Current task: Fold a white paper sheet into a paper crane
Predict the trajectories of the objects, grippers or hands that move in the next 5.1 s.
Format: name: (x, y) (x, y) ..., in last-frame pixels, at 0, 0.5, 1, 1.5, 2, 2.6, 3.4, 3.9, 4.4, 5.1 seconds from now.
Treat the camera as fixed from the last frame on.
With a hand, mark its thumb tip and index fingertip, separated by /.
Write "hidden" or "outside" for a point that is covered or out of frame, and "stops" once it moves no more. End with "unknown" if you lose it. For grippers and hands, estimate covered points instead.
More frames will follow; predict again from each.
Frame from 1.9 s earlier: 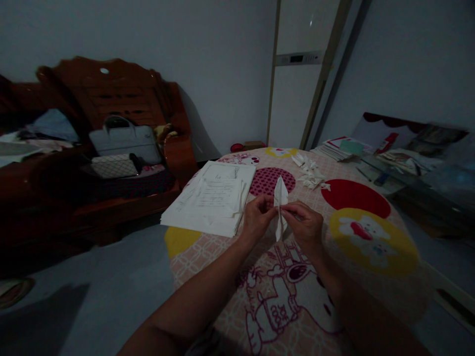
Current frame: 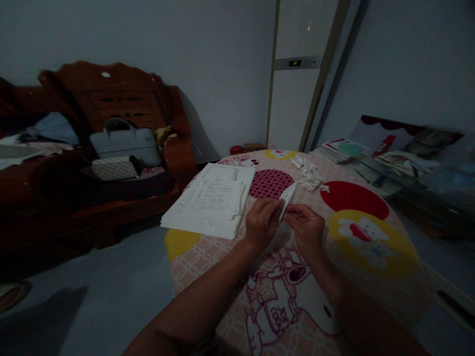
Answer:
folded white paper: (286, 201) (280, 213) (283, 215) (284, 215) (284, 215) (281, 213) (281, 213) (279, 204) (281, 207) (276, 212)
left hand: (280, 209)/(284, 202) (278, 211)/(274, 199) (280, 208)/(280, 207) (283, 213)/(283, 205) (282, 213)/(284, 206) (278, 214)/(278, 210) (280, 210)/(279, 210) (276, 210)/(274, 211) (280, 211)/(279, 209) (279, 211)/(276, 207)
right hand: (284, 215)/(286, 210) (284, 213)/(284, 209) (282, 214)/(285, 211) (284, 214)/(286, 211) (283, 215)/(285, 210) (283, 213)/(286, 211) (284, 212)/(282, 212) (285, 214)/(279, 212) (286, 214)/(281, 214) (283, 215)/(281, 198)

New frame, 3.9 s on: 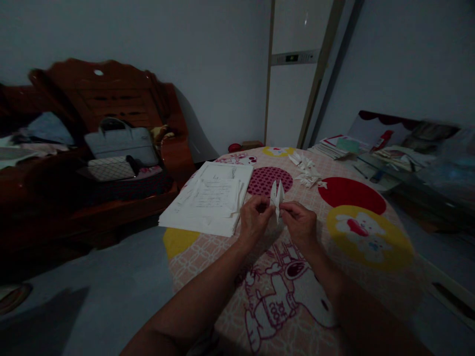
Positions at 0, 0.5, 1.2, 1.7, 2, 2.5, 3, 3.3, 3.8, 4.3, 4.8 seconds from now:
folded white paper: (277, 201) (279, 204) (273, 209) (275, 211) (275, 213) (278, 205) (282, 206) (278, 217) (280, 219) (281, 246) (273, 248)
left hand: (274, 207)/(271, 208) (277, 207)/(276, 206) (276, 208)/(274, 204) (277, 207)/(275, 205) (278, 206)/(276, 203) (277, 207)/(278, 206) (281, 211)/(280, 205) (278, 213)/(276, 204) (280, 222)/(278, 203) (281, 247)/(293, 234) (269, 244)/(283, 231)
right hand: (282, 211)/(277, 209) (283, 211)/(278, 211) (280, 212)/(278, 195) (279, 210)/(280, 211) (277, 212)/(281, 212) (278, 214)/(281, 218) (280, 208)/(283, 218) (279, 212)/(280, 215) (278, 213)/(280, 217) (301, 234)/(304, 237) (283, 247)/(281, 250)

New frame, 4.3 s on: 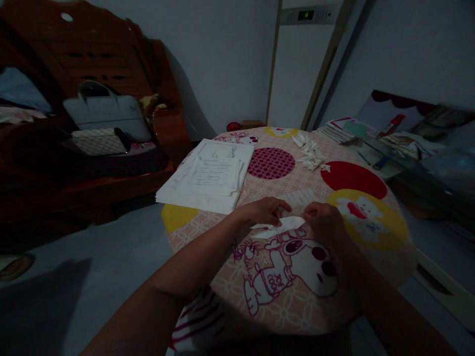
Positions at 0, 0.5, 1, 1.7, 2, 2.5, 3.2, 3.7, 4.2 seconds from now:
folded white paper: (281, 226) (272, 228) stops
left hand: (280, 227)/(293, 215) (268, 224)/(283, 212) (267, 225)/(271, 223) (264, 224)/(268, 220) (264, 224)/(266, 219) (264, 224)/(264, 217) (260, 228)/(264, 229) (261, 231)/(259, 233) (258, 243)/(260, 241)
right hand: (301, 216)/(303, 218) (282, 227)/(279, 230) (285, 231)/(279, 229) (285, 231)/(276, 227) (286, 235)/(275, 227) (287, 239)/(273, 228) (287, 239)/(273, 229) (280, 230)/(278, 234) (283, 236)/(276, 232)

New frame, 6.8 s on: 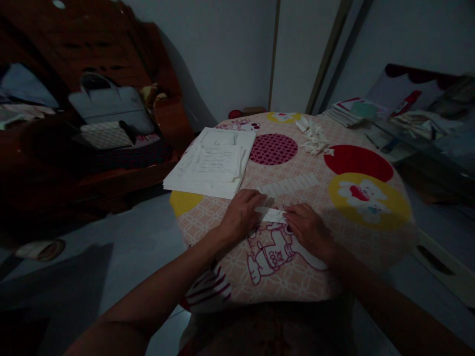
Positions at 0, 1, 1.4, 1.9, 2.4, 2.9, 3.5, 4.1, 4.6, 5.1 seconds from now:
folded white paper: (272, 215) (277, 216) (276, 216) (284, 216) (283, 203) (278, 162) (264, 154) (264, 150) (262, 153) (261, 146)
left hand: (259, 212)/(265, 203) (261, 225)/(275, 223) (249, 227)/(261, 220) (275, 216)/(279, 209) (273, 207)/(269, 204) (277, 170)/(270, 171) (267, 149)/(261, 159) (262, 153)/(260, 157) (262, 153)/(260, 155) (270, 161)/(266, 154)
right hand: (288, 219)/(283, 221) (289, 227)/(282, 223) (304, 231)/(294, 224) (303, 228)/(294, 223) (297, 207)/(302, 193) (278, 170)/(281, 180) (265, 150)/(272, 162) (264, 153)/(273, 163) (265, 150)/(266, 159) (264, 148)/(267, 159)

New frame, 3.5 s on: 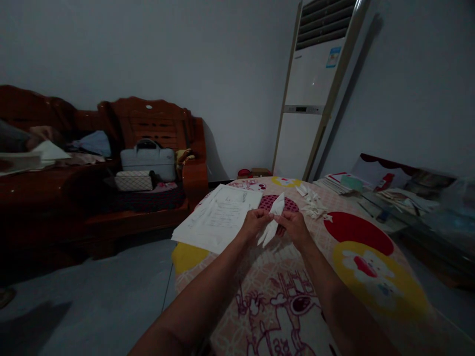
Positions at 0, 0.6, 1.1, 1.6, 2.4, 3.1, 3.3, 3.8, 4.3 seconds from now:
folded white paper: (273, 218) (272, 213) (270, 216) (270, 210) (272, 210) (263, 218) (263, 219) (268, 218) (271, 212)
left hand: (275, 214)/(269, 221) (271, 216)/(268, 218) (271, 216)/(268, 216) (278, 224)/(274, 216) (277, 225)/(275, 216) (259, 211)/(262, 210) (258, 212)/(262, 210) (269, 220)/(272, 215) (276, 226)/(274, 214)
right hand: (274, 215)/(280, 225) (272, 216)/(280, 226) (273, 214)/(274, 222) (273, 212)/(275, 221) (276, 209)/(276, 218) stops

